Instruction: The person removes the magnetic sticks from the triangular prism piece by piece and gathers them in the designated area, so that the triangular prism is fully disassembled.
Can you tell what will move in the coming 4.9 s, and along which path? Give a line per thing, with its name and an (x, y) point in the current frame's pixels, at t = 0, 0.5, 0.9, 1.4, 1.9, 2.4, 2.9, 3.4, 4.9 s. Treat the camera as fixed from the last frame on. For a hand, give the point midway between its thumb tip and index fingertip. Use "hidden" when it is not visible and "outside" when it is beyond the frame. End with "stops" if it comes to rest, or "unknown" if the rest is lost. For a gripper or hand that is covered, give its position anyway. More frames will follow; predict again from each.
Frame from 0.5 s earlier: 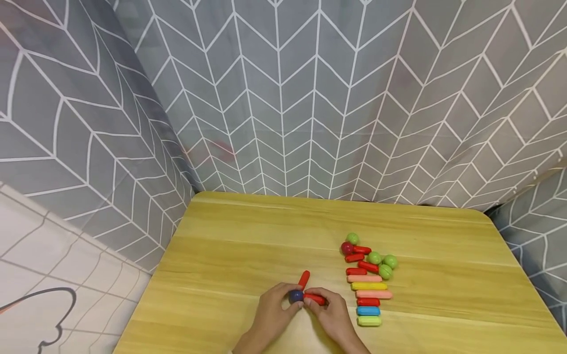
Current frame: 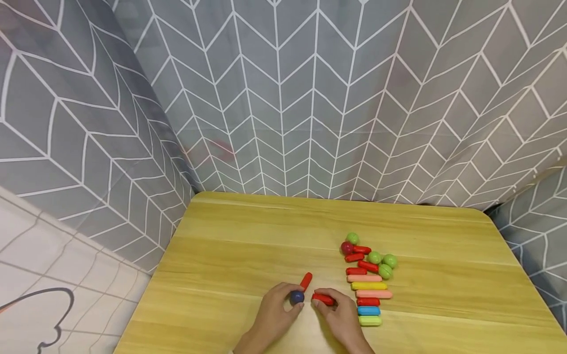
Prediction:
dark blue magnetic ball: (297, 297) (298, 297) (298, 298) (298, 296) (298, 299) (299, 303) (303, 314) stops
short red magnetic stick: (324, 299) (340, 314) (355, 330) (375, 331) stops
short red magnetic stick: (306, 281) (305, 281) (306, 281) (306, 280) (310, 286) (316, 297) (322, 309) (324, 309) (323, 314)
left hand: (302, 299) (303, 299) (304, 299) (304, 299) (303, 302) (305, 310) (309, 321) stops
right hand: (310, 298) (330, 314) (351, 327) (374, 332) (375, 324) (352, 310) (320, 310) (310, 312) (308, 314)

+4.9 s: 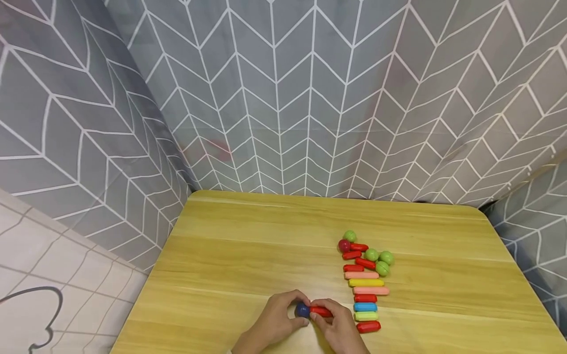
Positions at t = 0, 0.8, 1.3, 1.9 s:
dark blue magnetic ball: (302, 311) (304, 308) (320, 285) (333, 259)
short red magnetic stick: (321, 312) (353, 321) (381, 337) (375, 336)
left hand: (308, 316) (310, 314) (325, 289) (336, 260)
right hand: (306, 312) (338, 319) (368, 336) (368, 336)

